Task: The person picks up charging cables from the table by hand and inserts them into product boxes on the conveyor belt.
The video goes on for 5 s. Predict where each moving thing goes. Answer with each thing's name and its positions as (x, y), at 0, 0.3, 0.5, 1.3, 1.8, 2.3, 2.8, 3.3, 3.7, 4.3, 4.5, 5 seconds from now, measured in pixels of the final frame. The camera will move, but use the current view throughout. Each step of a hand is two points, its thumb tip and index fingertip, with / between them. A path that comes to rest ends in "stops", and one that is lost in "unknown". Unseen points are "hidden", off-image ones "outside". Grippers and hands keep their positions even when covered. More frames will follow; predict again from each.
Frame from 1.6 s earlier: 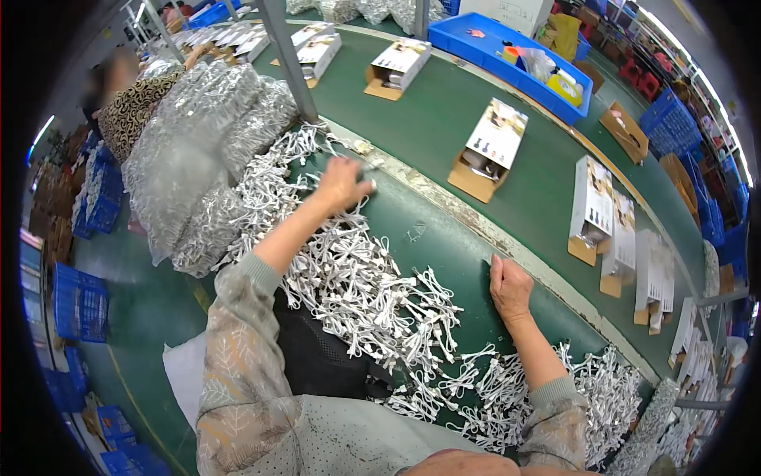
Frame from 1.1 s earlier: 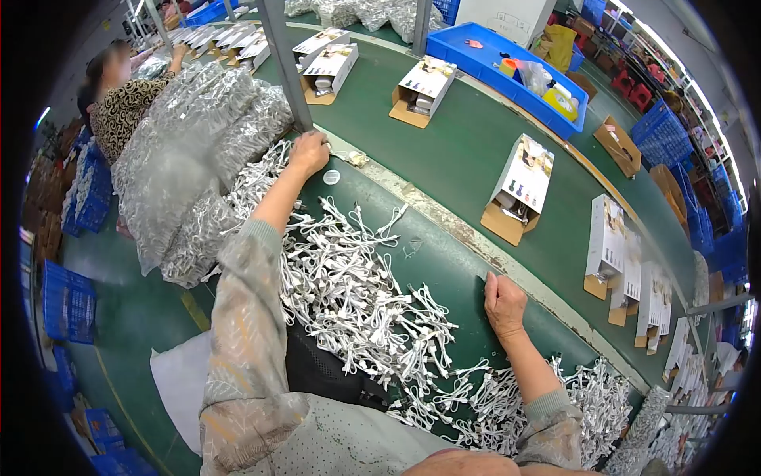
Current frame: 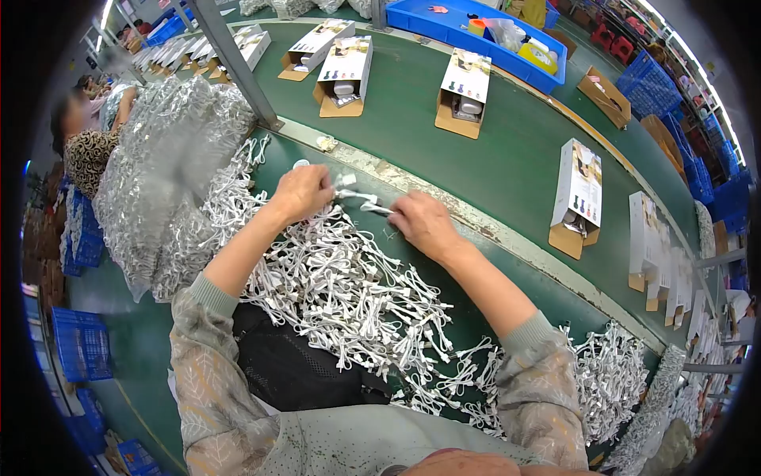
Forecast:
white bundled charging cable: (345, 181) (369, 135) (383, 122) (425, 124) (425, 124) (425, 124) hidden hidden hidden hidden hidden hidden
white bundled charging cable: (378, 208) (452, 168) (495, 146) hidden hidden hidden hidden hidden hidden hidden hidden hidden
white bundled charging cable: (357, 196) (357, 196) (357, 196) (357, 196) (390, 187) (443, 104) (477, 123) hidden hidden hidden hidden hidden
white bundled charging cable: hidden hidden hidden hidden (453, 232) (459, 236) (470, 205) (437, 139) (461, 149) hidden hidden hidden
white bundled charging cable: hidden hidden hidden hidden hidden (438, 230) (438, 248) (410, 216) (375, 108) hidden hidden hidden
white bundled charging cable: hidden hidden hidden hidden hidden hidden hidden hidden hidden (397, 248) (401, 248) (403, 153)
white bundled charging cable: hidden hidden hidden hidden hidden hidden hidden hidden hidden (433, 256) (455, 243) (438, 250)
left hand: (327, 190)/(321, 187) (363, 146)/(358, 151) (367, 125)/(364, 129) (406, 163)/(406, 143) (374, 197)/(366, 196) (436, 107)/(434, 102) (422, 244)/(428, 227) (392, 225)/(387, 225) (367, 121)/(364, 122) (379, 243)/(390, 217) (386, 261)/(383, 247) (400, 167)/(387, 170)
right hand: (398, 219)/(394, 207) (462, 181)/(458, 187) (495, 161)/(493, 162) (494, 179)/(496, 185) (453, 245)/(458, 246) (454, 242)/(462, 235) (474, 213)/(468, 217) (433, 145)/(430, 142) (449, 154)/(441, 173) (439, 267)/(439, 256) (468, 239)/(457, 236) (476, 240)/(482, 239)

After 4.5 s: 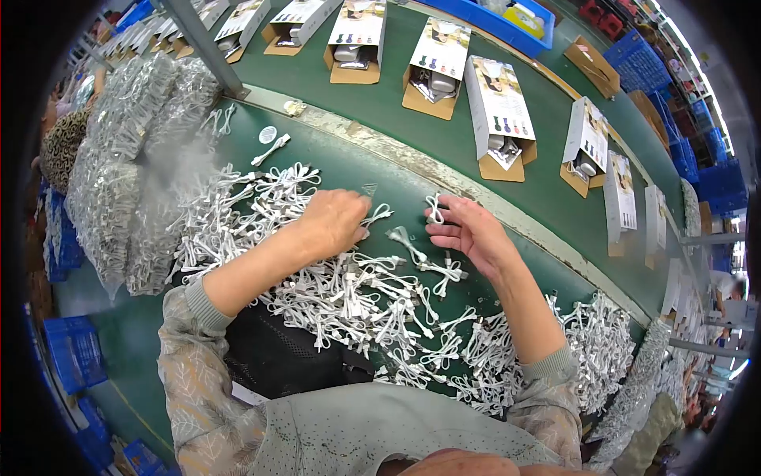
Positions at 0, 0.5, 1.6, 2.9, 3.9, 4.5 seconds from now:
white bundled charging cable: (377, 215) (376, 113) hidden hidden hidden hidden
white bundled charging cable: (435, 208) (417, 217) (402, 90) hidden hidden hidden
white bundled charging cable: (407, 244) (407, 244) (407, 244) (446, 110) hidden hidden
white bundled charging cable: (445, 271) (445, 271) (445, 271) (445, 271) (384, 73) hidden
white bundled charging cable: (447, 277) (447, 277) (447, 277) (447, 277) (447, 277) (418, 201)
left hand: (361, 230)/(357, 215) (373, 127)/(359, 131) (393, 98)/(388, 102) (441, 118)/(440, 116) (380, 81)/(372, 81) (392, 201)/(394, 193)
right hand: (450, 204)/(437, 201) (458, 205)/(465, 204) (463, 200)/(474, 211) stops

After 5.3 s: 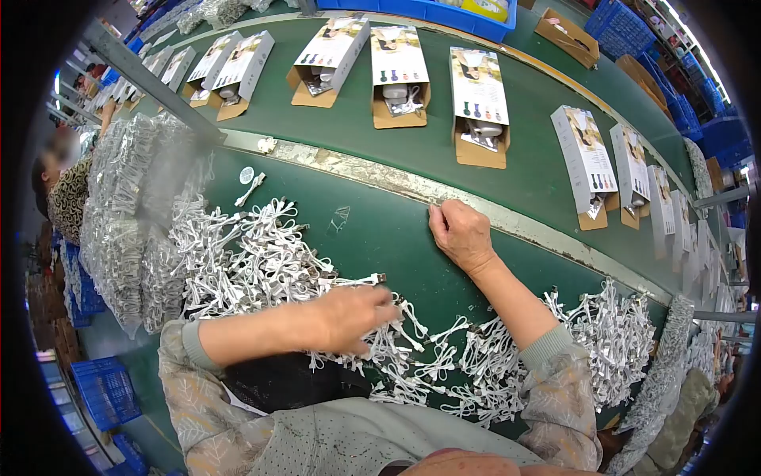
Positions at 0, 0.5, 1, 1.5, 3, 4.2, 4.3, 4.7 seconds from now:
white bundled charging cable: hidden (379, 195) (398, 94) hidden hidden hidden hidden hidden
left hand: (363, 350)/(396, 316) (369, 200)/(356, 204) (400, 97)/(392, 108) (386, 200)/(390, 188) (373, 109)/(368, 106) (372, 104)/(369, 96) (381, 113)/(382, 97) (294, 226)/(265, 192)

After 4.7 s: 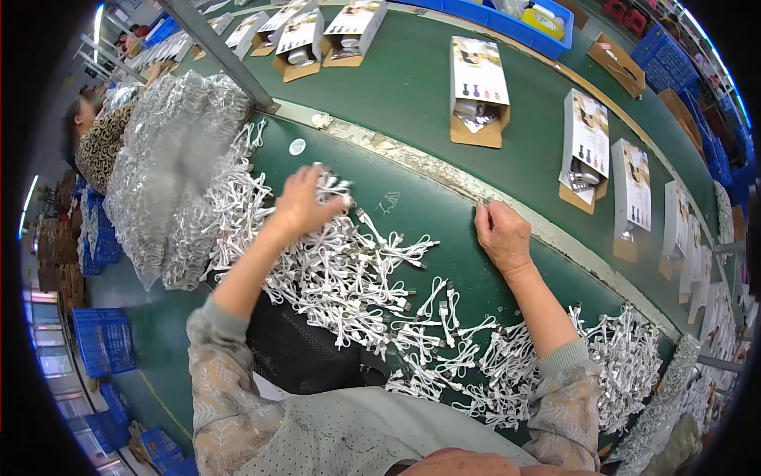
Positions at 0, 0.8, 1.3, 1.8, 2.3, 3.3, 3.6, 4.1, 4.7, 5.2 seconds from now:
white bundled charging cable: hidden hidden (470, 110) (452, 108) hidden hidden hidden hidden hidden hidden
white bundled charging cable: hidden (455, 214) (455, 214) (455, 214) (455, 214) (492, 214) (503, 214) hidden hidden hidden
white bundled charging cable: hidden hidden hidden hidden hidden hidden (492, 235) (492, 235) (519, 198) hidden
left hand: (341, 203)/(316, 166) (438, 201)/(438, 191) (464, 123)/(455, 124) (457, 116)/(448, 102) (404, 148)/(391, 128) (403, 148)/(397, 133) stops
right hand: (482, 207)/(492, 219) (482, 208)/(491, 217) (483, 208)/(492, 219) (483, 209)/(491, 216) (472, 213)/(478, 206) (486, 261)/(494, 257) (507, 228)/(511, 229) (525, 101)/(534, 109) (523, 215)/(530, 217) (499, 194)/(491, 171)

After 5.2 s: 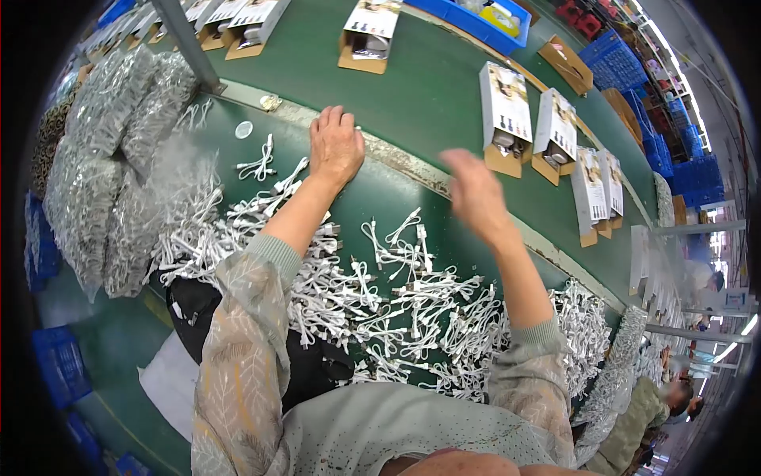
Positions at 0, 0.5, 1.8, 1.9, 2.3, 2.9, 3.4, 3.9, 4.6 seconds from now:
white bundled charging cable: (403, 226) (428, 188) hidden hidden hidden hidden hidden hidden hidden
white bundled charging cable: hidden hidden hidden hidden (426, 195) (456, 119) (482, 160) (506, 188) (564, 203)
white bundled charging cable: hidden hidden hidden hidden hidden hidden (475, 148) (503, 165) (547, 170)
left hand: (356, 133)/(349, 117) (340, 135)/(332, 115) (297, 170)/(274, 146) (321, 199)/(302, 172) (297, 139)/(291, 127) (292, 137)/(288, 119) (481, 158)/(476, 160) (499, 174)/(494, 176) (532, 174)/(532, 170)
right hand: (455, 178)/(449, 156) (439, 202)/(439, 199) (326, 263)/(326, 242) (337, 261)/(341, 259) (437, 210)/(435, 218) (460, 131)/(458, 138) (486, 177)/(483, 175) (516, 197)/(510, 195) (578, 205)/(574, 208)

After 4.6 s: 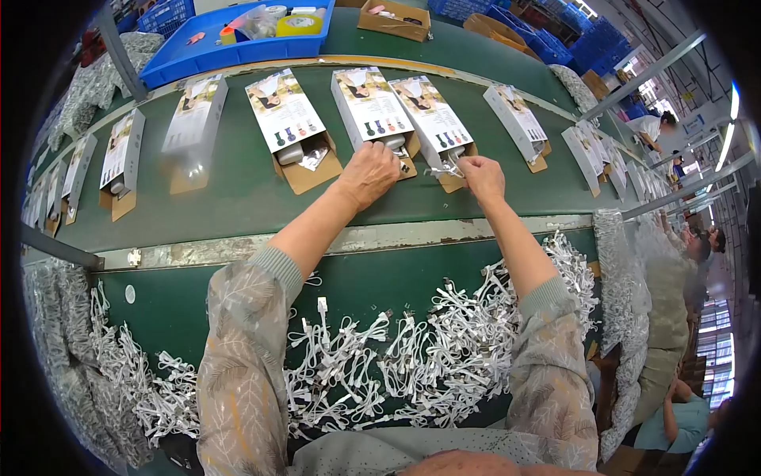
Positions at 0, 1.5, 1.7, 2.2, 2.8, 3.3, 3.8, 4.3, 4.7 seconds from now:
white bundled charging cable: hidden (328, 169) (336, 152) hidden hidden hidden hidden hidden hidden
white bundled charging cable: hidden hidden hidden (442, 297) (400, 251) (396, 163) hidden hidden hidden
white bundled charging cable: hidden hidden hidden hidden (354, 289) (351, 271) (306, 220) (300, 143) hidden
left hand: (384, 168)/(383, 164) (326, 192)/(316, 194) (338, 169)/(329, 170) (423, 311)/(421, 292) (353, 323)/(352, 320) (331, 288)/(326, 278) (290, 238)/(289, 236) (295, 155)/(295, 156) (307, 198)/(307, 184)
right hand: (462, 162)/(462, 166) (475, 170)/(478, 174) (474, 149)/(477, 152) (449, 305)/(452, 283) (401, 244)/(398, 231) (407, 173)/(415, 170) (411, 156)/(414, 143) (328, 294)/(314, 280) (329, 292)/(321, 278)

